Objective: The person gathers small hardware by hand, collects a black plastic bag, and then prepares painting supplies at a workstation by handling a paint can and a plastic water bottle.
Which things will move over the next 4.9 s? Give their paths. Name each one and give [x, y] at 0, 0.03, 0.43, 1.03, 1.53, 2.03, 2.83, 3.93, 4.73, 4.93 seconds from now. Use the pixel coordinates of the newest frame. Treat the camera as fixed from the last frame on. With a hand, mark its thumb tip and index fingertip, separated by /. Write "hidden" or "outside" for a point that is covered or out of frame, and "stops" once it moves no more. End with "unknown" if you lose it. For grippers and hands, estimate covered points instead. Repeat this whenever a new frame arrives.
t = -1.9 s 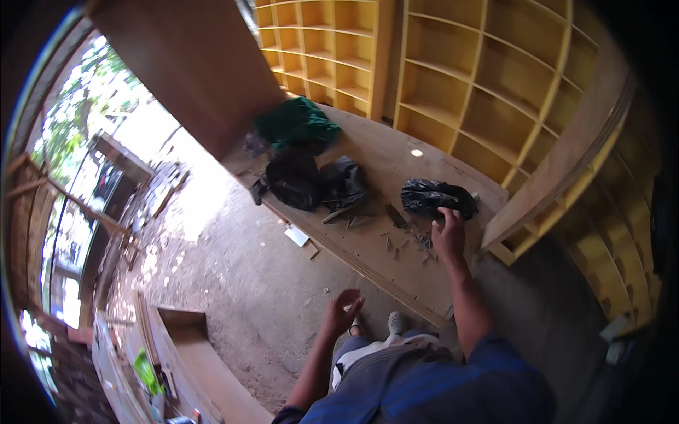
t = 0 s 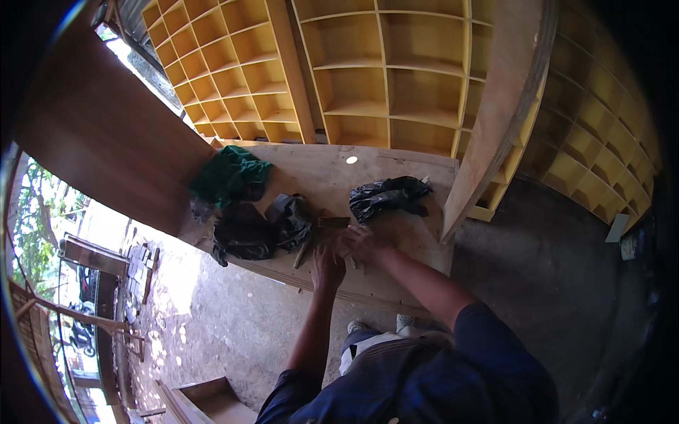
bunch of small dark screws: hidden hidden [386, 251] [376, 251] [368, 251] [365, 254] [350, 277] stops
left hand: [337, 254]/[334, 237] [338, 255]/[335, 237] [344, 240]/[344, 231] [350, 273]/[342, 260] [345, 276]/[341, 268] [349, 276]/[346, 268] [346, 267]/[357, 260] stops
right hand: [356, 246]/[344, 237] [356, 247]/[344, 239] [392, 257]/[386, 245] [352, 269]/[348, 247] [375, 257]/[376, 240] [377, 262]/[368, 250] [355, 253]/[351, 250] [383, 261]/[376, 245] [387, 270]/[385, 250] [386, 269]/[384, 255]

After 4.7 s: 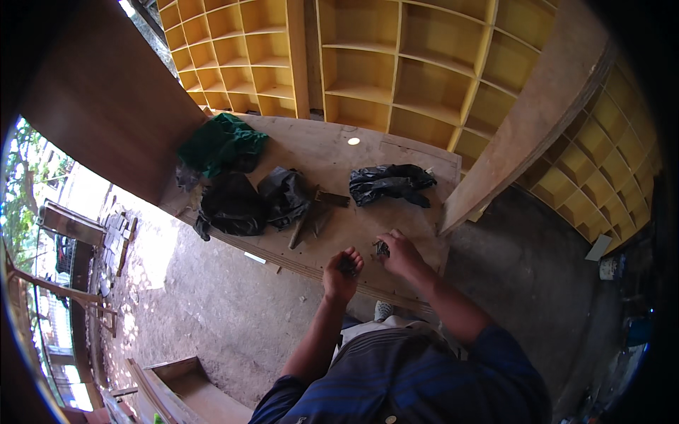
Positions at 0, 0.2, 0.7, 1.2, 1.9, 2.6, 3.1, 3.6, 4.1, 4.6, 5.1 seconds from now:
bunch of small dark screws: [346, 265] [346, 266] [351, 263] [352, 256] [345, 260] [361, 256] [351, 254] [355, 255] [359, 257] [351, 258] [368, 253]
left hand: [340, 252]/[351, 250] [339, 253]/[351, 250] [345, 249]/[357, 246] [344, 242]/[355, 239] [339, 245]/[348, 244] [357, 241]/[367, 240] [345, 237]/[355, 236] unknown
right hand: [380, 258]/[380, 238] [379, 257]/[378, 243] [382, 242]/[383, 241] [374, 239]/[371, 233] [388, 263]/[383, 257] [388, 242]/[389, 241] [393, 261]/[387, 248] [391, 264]/[391, 260] [377, 240]/[376, 236] [394, 250]/[397, 248] [396, 268]/[395, 264]

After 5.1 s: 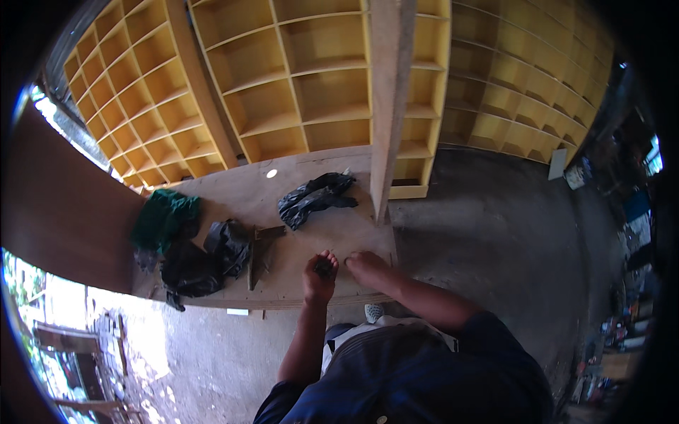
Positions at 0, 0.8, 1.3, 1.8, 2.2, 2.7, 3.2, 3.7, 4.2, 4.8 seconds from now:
bunch of small dark screws: [323, 268] [324, 267] [325, 261] [322, 269] [326, 268] [314, 269] [322, 267] [316, 264] [308, 253] [344, 332]
crumpled black plastic bag: [315, 197] [315, 197] [315, 197] [315, 197] [315, 197] [315, 197] [315, 197] [315, 197] [333, 160] [377, 355]
left hand: [314, 255]/[325, 253] [321, 252]/[329, 253] [323, 246]/[331, 247] [318, 253]/[328, 255] [324, 253]/[334, 254] [310, 254]/[320, 255] [319, 252]/[329, 253] [314, 247]/[320, 251] [309, 235]/[311, 243] [371, 316]/[348, 336]
right hand: [354, 271]/[352, 268] [383, 259]/[381, 252] [365, 268]/[365, 266] [357, 263]/[360, 258] [354, 236]/[353, 233] [366, 228]/[365, 227] [356, 261]/[356, 259] [342, 211]/[345, 203] [328, 171]/[323, 160] [386, 362]/[396, 377]

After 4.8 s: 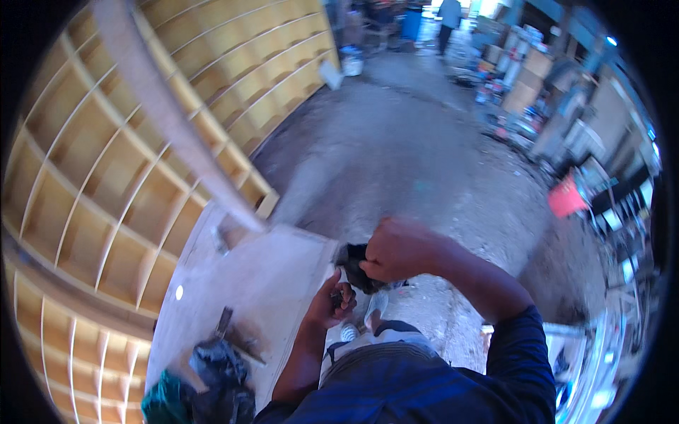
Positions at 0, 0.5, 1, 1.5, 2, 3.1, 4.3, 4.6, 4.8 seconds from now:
bunch of small dark screws: [337, 300] [457, 291] [512, 312] [537, 308] [562, 319] [561, 302] [589, 298] [600, 293] [600, 288]
crumpled black plastic bag: [363, 270] [474, 270] [531, 305] [549, 307] [559, 331] [503, 346] [527, 415] [520, 419] [525, 415]
open dark paint bucket with blue stains: hidden [559, 393] [559, 393] [559, 393] [559, 393] [559, 393] [534, 403] stops
left hand: [334, 271]/[343, 298] [472, 265]/[461, 292] [521, 281]/[519, 311] [543, 288]/[542, 310] [572, 314]/[564, 322] [566, 303]/[563, 303] [591, 305]/[589, 301] [602, 296]/[602, 296] [602, 291]/[602, 291]
right hand: [372, 263]/[391, 261] [481, 298]/[481, 266] [537, 328]/[545, 293] [548, 328]/[563, 303] [554, 340]/[568, 338] [513, 350]/[512, 351] [533, 405]/[522, 416] [527, 409]/[522, 410] [531, 407]/[525, 410]

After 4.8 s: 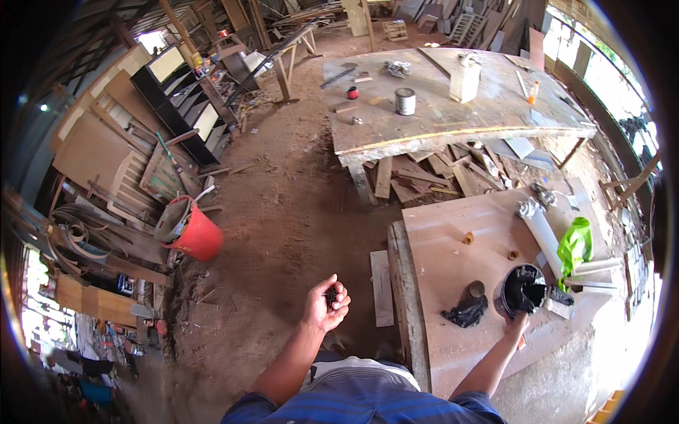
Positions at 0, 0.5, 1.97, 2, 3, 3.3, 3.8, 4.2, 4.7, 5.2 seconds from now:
bunch of small dark screws: [331, 297] [286, 253] [194, 171] [193, 169] [191, 131] [197, 127] [205, 124] [211, 113] [219, 96] [219, 77]
crumpled black plastic bag: [524, 289] [485, 211] [218, 140] [218, 140] [217, 110] [220, 98] [228, 101] [231, 96] [237, 88] [240, 71]
open dark paint bucket with blue stains: [518, 293] [466, 211] [218, 147] [217, 147] [215, 113] [218, 100] [227, 101] [230, 96] [237, 88] [238, 72]
left hand: [332, 276]/[336, 291] [286, 238]/[287, 247] [190, 170]/[193, 170] [189, 168]/[192, 167] [192, 128]/[192, 128] [198, 124]/[198, 124] [207, 120]/[207, 121] [213, 110]/[213, 111] [222, 94]/[220, 94] [221, 75]/[220, 76]
right hand: [522, 305]/[521, 302] [482, 235]/[476, 230] [225, 138]/[224, 145] [225, 137]/[223, 144] [220, 109]/[219, 114] [222, 96]/[223, 100] [230, 99]/[231, 102] [232, 94]/[234, 97] [238, 87]/[241, 88] [242, 68]/[243, 72]

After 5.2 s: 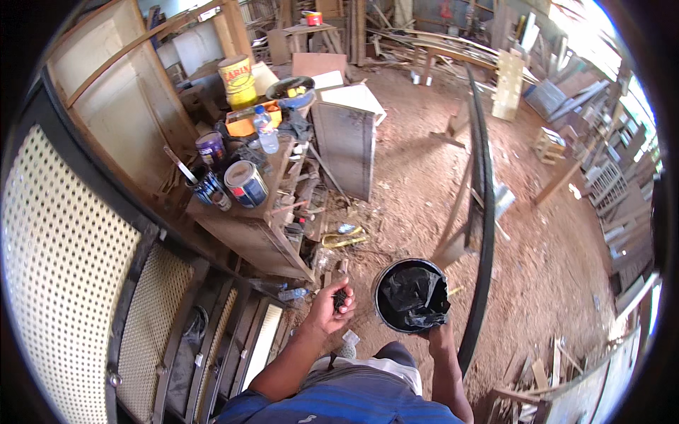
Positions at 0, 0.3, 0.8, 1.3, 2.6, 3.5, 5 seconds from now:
bunch of small dark screws: [339, 300] [324, 254] [305, 213] [257, 113] hidden hidden hidden
crumpled black plastic bag: [414, 297] [392, 231] [377, 120] [342, 50] [268, 57] [231, 159] [232, 195]
open dark paint bucket with blue stains: [410, 296] [388, 231] [359, 133] [321, 70] [257, 78] [238, 176] [237, 197]
small lidded paint can with blue and white label: [245, 184] [245, 184] [245, 184] [245, 184] [245, 184] [249, 232] [287, 215]
left hand: [343, 280]/[346, 295] [319, 236]/[328, 242] [295, 203]/[303, 206] [251, 96]/[260, 107] [222, 131]/[205, 137] [266, 235]/[228, 243] [298, 218]/[261, 228]
right hand: [434, 310]/[425, 305] [418, 234]/[409, 228] [391, 116]/[382, 110] [356, 48]/[347, 50] [283, 59]/[275, 61] [239, 139]/[240, 152] [245, 179]/[236, 182]

